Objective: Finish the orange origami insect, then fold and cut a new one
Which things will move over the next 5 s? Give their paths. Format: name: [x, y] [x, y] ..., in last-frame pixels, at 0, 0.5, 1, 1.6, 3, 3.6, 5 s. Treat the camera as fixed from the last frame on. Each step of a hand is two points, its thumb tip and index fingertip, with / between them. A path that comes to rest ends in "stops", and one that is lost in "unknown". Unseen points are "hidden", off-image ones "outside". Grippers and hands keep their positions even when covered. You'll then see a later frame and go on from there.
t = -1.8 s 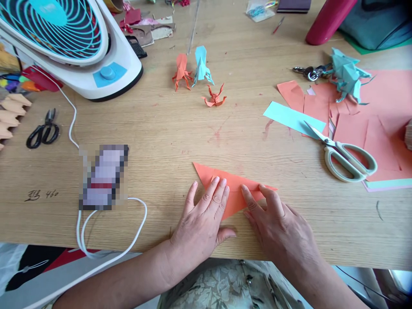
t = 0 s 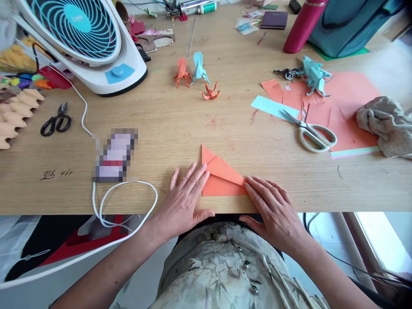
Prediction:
folded orange paper: [220, 176] [226, 182] [218, 160] [238, 146] [231, 141] [234, 141] [227, 151]
left hand: [217, 216]/[211, 175] [233, 217]/[241, 199] [192, 144]/[199, 146] [218, 148]/[219, 144] [229, 135]/[224, 138] [230, 139]/[224, 136] [226, 139]/[227, 143]
right hand: [241, 216]/[245, 183] [245, 226]/[233, 222] [284, 163]/[264, 132] [246, 145]/[240, 145] [240, 137]/[242, 145] [241, 132]/[244, 137] [245, 142]/[229, 138]

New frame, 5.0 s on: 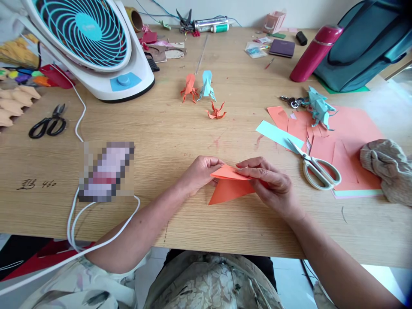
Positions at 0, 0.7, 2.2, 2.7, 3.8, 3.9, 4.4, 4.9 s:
folded orange paper: [230, 183] [227, 185] [238, 155] [235, 152] [233, 150] [234, 150] [237, 150] [239, 151]
left hand: [231, 168]/[231, 172] [231, 162]/[233, 174] [242, 163]/[231, 174] [237, 162]/[223, 172] [235, 159]/[224, 168] [236, 159]/[225, 168] [238, 162]/[225, 169] [238, 162]/[224, 169]
right hand: [251, 177]/[235, 172] [251, 182]/[233, 180] [229, 177]/[230, 188] stops

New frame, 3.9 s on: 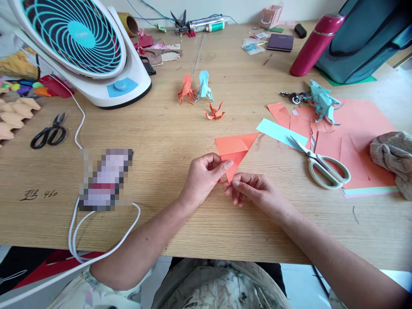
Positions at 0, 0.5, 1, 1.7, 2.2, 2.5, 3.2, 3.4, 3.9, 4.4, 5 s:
folded orange paper: [233, 152] [236, 152] [238, 153] [242, 153] [246, 153] [243, 156] [243, 164] [238, 161] [237, 160] [250, 172] [251, 175]
left hand: [236, 162]/[225, 171] [239, 164]/[225, 172] [239, 165]/[225, 173] [242, 170]/[228, 177] [244, 175]/[233, 182] [239, 171]/[231, 176] [232, 161]/[226, 170] [227, 157]/[222, 164] [226, 156]/[219, 166] [239, 171]/[229, 180] [235, 170]/[234, 174]
right hand: [230, 182]/[230, 192] [232, 181]/[229, 191] [230, 181]/[230, 194] [227, 186]/[233, 193] [227, 184]/[235, 193] [228, 185]/[234, 195] [224, 190]/[236, 199] [224, 190]/[236, 199] [224, 188]/[229, 194] [234, 182]/[234, 194] [234, 184]/[236, 194]

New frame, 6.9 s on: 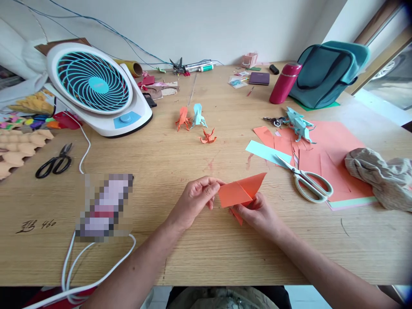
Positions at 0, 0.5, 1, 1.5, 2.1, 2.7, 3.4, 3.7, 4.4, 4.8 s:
folded orange paper: [240, 192] [232, 198] [225, 188] [227, 185] [227, 185] [225, 189] [227, 191] [228, 192] [234, 190] [231, 192]
left hand: [222, 186]/[225, 189] [230, 211]/[228, 209] [230, 203]/[226, 201] [230, 201]/[224, 201] [225, 200]/[218, 205] [225, 205]/[220, 207] [230, 203]/[227, 205] [233, 205]/[229, 206] [233, 204]/[225, 207] [232, 202]/[223, 206]
right hand: [227, 205]/[233, 214] [231, 217]/[244, 222] [233, 199]/[243, 208] [236, 195]/[245, 205] [238, 196]/[248, 205] [237, 200]/[245, 208] [229, 204]/[243, 210] [231, 202]/[244, 210] [234, 202]/[248, 208] [235, 202]/[246, 210]

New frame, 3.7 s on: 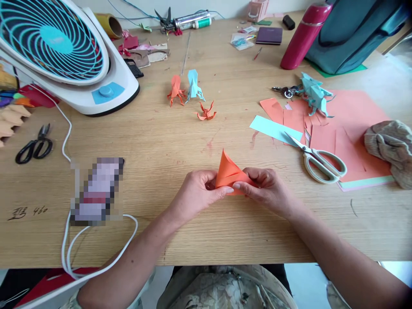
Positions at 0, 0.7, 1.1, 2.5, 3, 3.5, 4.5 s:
folded orange paper: [229, 174] [236, 172] [233, 174] [231, 176] [225, 182] [227, 184] [230, 188]
left hand: [235, 189]/[230, 189] [235, 188]/[226, 190] [234, 186]/[224, 190] [228, 191]/[211, 195] [232, 191]/[228, 186] stops

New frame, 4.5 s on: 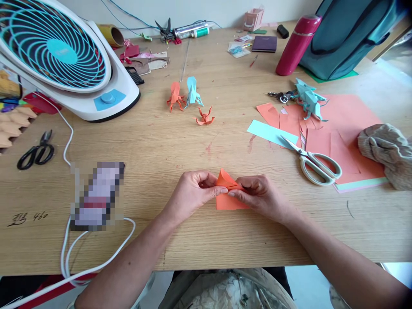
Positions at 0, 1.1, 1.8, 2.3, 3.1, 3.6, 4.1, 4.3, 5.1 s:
folded orange paper: [228, 191] [228, 193] [227, 197] [225, 200] [230, 184] [239, 201] [239, 203] [229, 184] [222, 188]
left hand: [232, 191]/[223, 190] [229, 190]/[224, 175] [224, 184]/[216, 160] [216, 171]/[207, 154] [227, 181]/[216, 193] [233, 192]/[216, 202] [233, 194]/[217, 203] [225, 179]/[210, 192] [222, 174]/[218, 183]
right hand: [230, 192]/[249, 199] [229, 195]/[248, 200] [228, 198]/[251, 201] [227, 201]/[248, 205] [229, 189]/[243, 196] [229, 192]/[238, 194] [257, 158]/[254, 170] [235, 187]/[242, 194] [318, 173]/[317, 166]

